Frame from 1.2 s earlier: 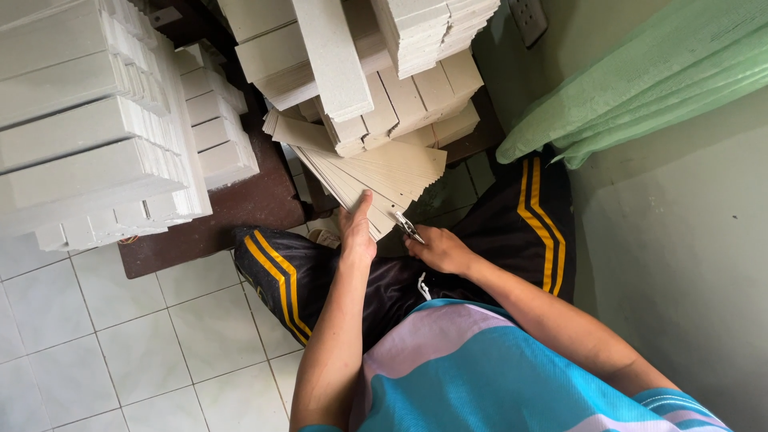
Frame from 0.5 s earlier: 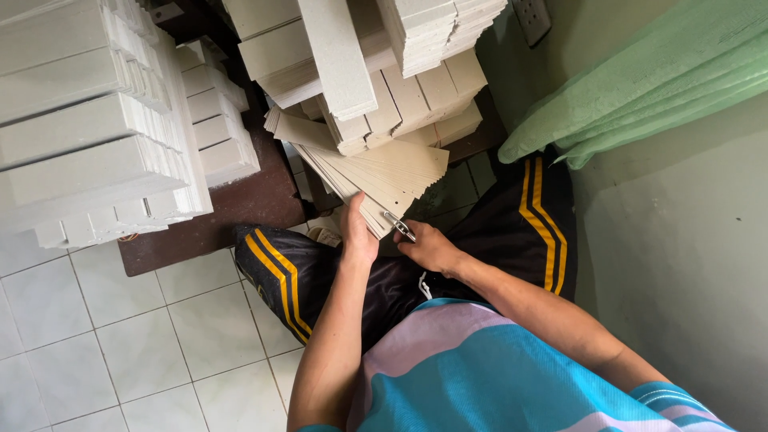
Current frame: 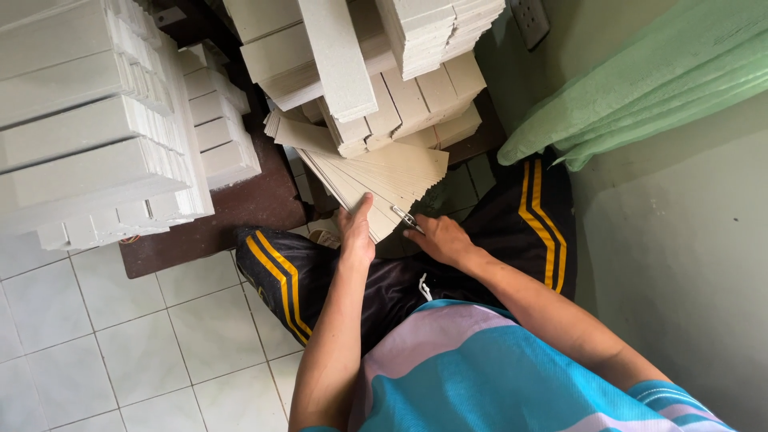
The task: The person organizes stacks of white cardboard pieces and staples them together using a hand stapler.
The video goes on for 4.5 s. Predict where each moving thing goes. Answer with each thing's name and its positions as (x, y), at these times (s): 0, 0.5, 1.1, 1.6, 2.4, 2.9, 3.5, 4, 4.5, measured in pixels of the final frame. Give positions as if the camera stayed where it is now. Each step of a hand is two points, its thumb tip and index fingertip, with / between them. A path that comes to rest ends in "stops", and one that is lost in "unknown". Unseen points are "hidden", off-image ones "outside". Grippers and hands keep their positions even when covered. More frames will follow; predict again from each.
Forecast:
left hand: (369, 200)/(356, 200) (358, 191)/(356, 188) (362, 193)/(356, 194) (363, 194)/(356, 194) (366, 198)/(355, 196) (368, 196)/(355, 198) (366, 190)/(357, 187) (370, 192)/(358, 190) (354, 195)/(359, 192)
right hand: (410, 234)/(422, 237) (411, 238)/(424, 246) (416, 245)/(430, 252) (398, 246)/(409, 246) (408, 237)/(417, 232) (405, 245)/(418, 250) (392, 247)/(397, 244) (405, 238)/(411, 237) (408, 239)/(422, 246)

